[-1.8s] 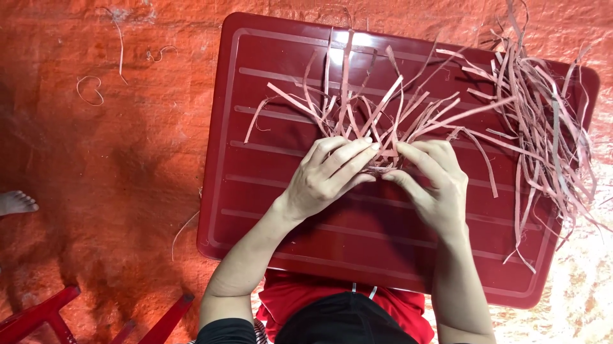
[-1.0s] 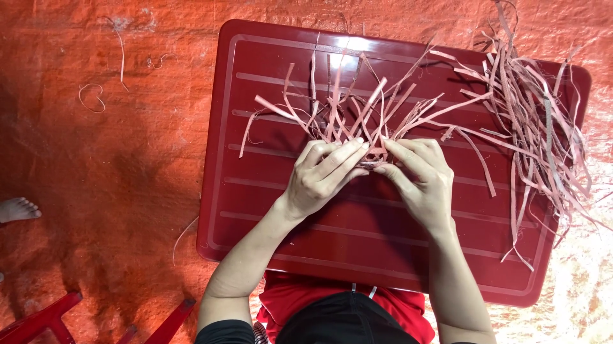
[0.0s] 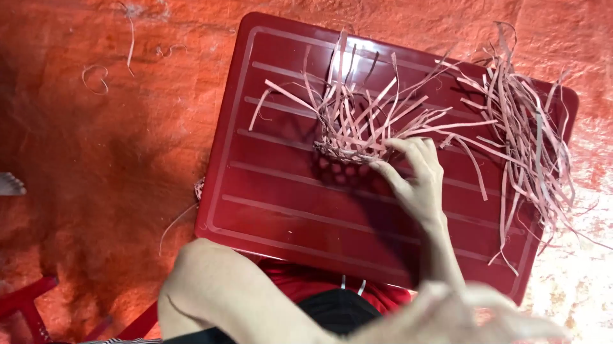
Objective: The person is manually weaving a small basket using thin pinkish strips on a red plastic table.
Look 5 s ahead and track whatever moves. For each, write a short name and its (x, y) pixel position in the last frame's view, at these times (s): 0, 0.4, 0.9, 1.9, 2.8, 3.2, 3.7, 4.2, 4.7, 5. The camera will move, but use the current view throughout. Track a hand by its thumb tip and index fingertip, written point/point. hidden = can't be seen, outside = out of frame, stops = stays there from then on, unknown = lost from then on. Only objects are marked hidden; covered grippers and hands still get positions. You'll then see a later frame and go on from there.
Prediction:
small pink woven basket: (352, 134) (351, 138) (345, 140) (357, 135) (376, 150) (386, 156) stops
left hand: (483, 324)/(548, 304) (465, 296)/(510, 256) (380, 194)/(393, 159) (359, 160)/(363, 146) (364, 174)/(371, 155) (366, 178)/(376, 158) (364, 180)/(364, 160) (370, 186)/(364, 176) (363, 177)/(365, 181) (367, 176)/(371, 175)
right hand: (372, 162)/(385, 144) (366, 165)/(379, 147) (364, 168)/(375, 147) (365, 167)/(368, 148) (387, 181)/(414, 147) (385, 189)/(402, 172) (385, 193)/(398, 176) (380, 195)/(395, 186) (380, 188)/(389, 182) (382, 187)/(401, 176)

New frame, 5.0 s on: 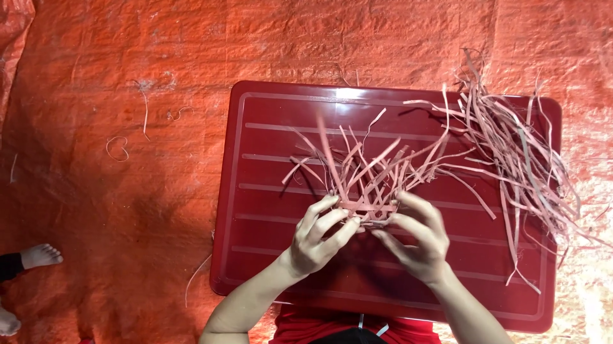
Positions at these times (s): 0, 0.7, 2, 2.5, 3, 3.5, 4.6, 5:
left hand: (357, 221)/(360, 221) (359, 217)/(370, 205) (362, 219)/(383, 210) (355, 217)/(374, 211) (357, 217)/(376, 208) (358, 216)/(371, 210) (354, 216)/(373, 212) (360, 213)/(362, 205)
right hand: (377, 227)/(390, 216) (381, 222)/(382, 208) (388, 219)/(393, 207) (377, 225)/(382, 195) (381, 226)/(394, 206) (384, 223)/(391, 205) (386, 224)/(390, 205) (383, 228)/(400, 200)

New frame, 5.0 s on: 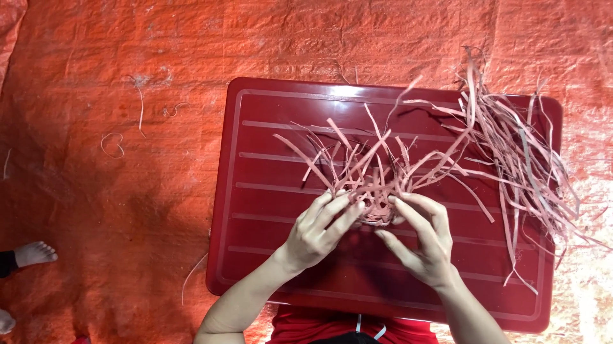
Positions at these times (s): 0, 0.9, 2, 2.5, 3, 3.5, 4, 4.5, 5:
small pink woven basket: (370, 199) (373, 202) (371, 211) (371, 200) (378, 199) (374, 204) (372, 203) stops
left hand: (357, 215)/(359, 207) (364, 234)/(345, 213) (353, 223)/(362, 226) (344, 221)/(345, 218) (349, 219)/(342, 195) (365, 236)/(355, 215) (363, 232)/(359, 207) (370, 232)/(358, 213) (364, 228)/(375, 219)
right hand: (380, 229)/(398, 201) (386, 233)/(407, 209) (384, 233)/(387, 230) (379, 242)/(412, 227) (400, 230)/(422, 206) (389, 222)/(398, 210) (385, 223)/(387, 212) (382, 230)/(389, 221) (379, 233)/(383, 227)

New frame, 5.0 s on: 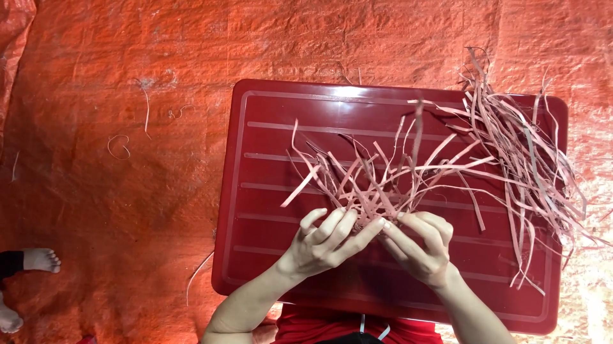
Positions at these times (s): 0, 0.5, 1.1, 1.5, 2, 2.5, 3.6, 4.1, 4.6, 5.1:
left hand: (367, 229)/(378, 220) (363, 225)/(365, 221) (354, 231)/(358, 221) (359, 235)/(359, 222) (360, 229)/(369, 223) (355, 232)/(364, 224) (363, 232)/(375, 224) (365, 239)/(381, 231) (365, 241)/(376, 223) (363, 242)/(378, 226)
right hand: (383, 234)/(386, 228) (381, 232)/(381, 229) (385, 241)/(416, 229) (390, 234)/(412, 210) (391, 235)/(408, 218) (388, 235)/(410, 229) (386, 242)/(414, 220) (394, 228)/(390, 221) (390, 229)/(386, 223) (390, 230)/(386, 233)

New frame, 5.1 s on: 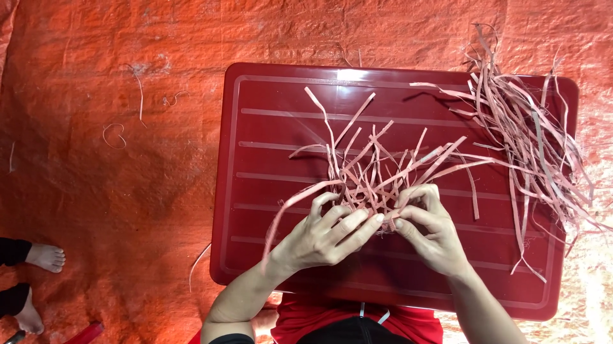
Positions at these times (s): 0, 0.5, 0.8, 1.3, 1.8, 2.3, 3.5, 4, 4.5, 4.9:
left hand: (364, 234)/(380, 218) (362, 233)/(375, 215) (361, 233)/(378, 218) (363, 232)/(380, 220) (360, 229)/(362, 210) (359, 219)/(355, 218) (364, 223)/(366, 217) (382, 245)/(374, 224) (370, 221)/(373, 214) (367, 221)/(375, 218)
right hand: (392, 221)/(388, 223) (398, 222)/(394, 215) (394, 224)/(389, 221) (392, 224)/(389, 224) (395, 217)/(396, 217) (381, 224)/(381, 223) (379, 228)/(380, 227) (394, 216)/(396, 216) (384, 220)/(385, 221) (385, 220)/(385, 220)

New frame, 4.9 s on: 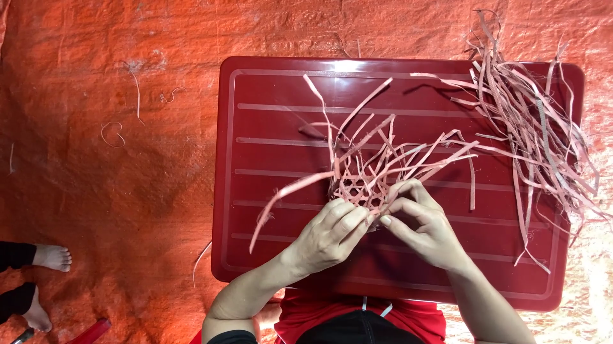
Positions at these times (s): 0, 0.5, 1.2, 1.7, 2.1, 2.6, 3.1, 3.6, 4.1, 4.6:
small pink woven basket: (362, 194) (360, 193) (364, 197) (361, 199) (355, 200) (365, 209) (364, 216) (367, 207) (371, 213) (378, 205)
left hand: (364, 220)/(372, 216) (369, 223)/(369, 213) (351, 220)/(342, 202) (354, 222)/(346, 208) (327, 217)/(315, 196) (341, 235)/(326, 213) (341, 244)/(325, 221) (361, 242)/(335, 214) (352, 243)/(343, 235) (357, 240)/(352, 219)
right hand: (383, 217)/(383, 217) (385, 221)/(389, 205) (381, 219)/(394, 201) (382, 218)/(393, 206) (383, 230)/(415, 201) (395, 226)/(411, 208) (376, 247)/(410, 203) (376, 231)/(411, 197) (371, 249)/(417, 210) (389, 241)/(414, 226)

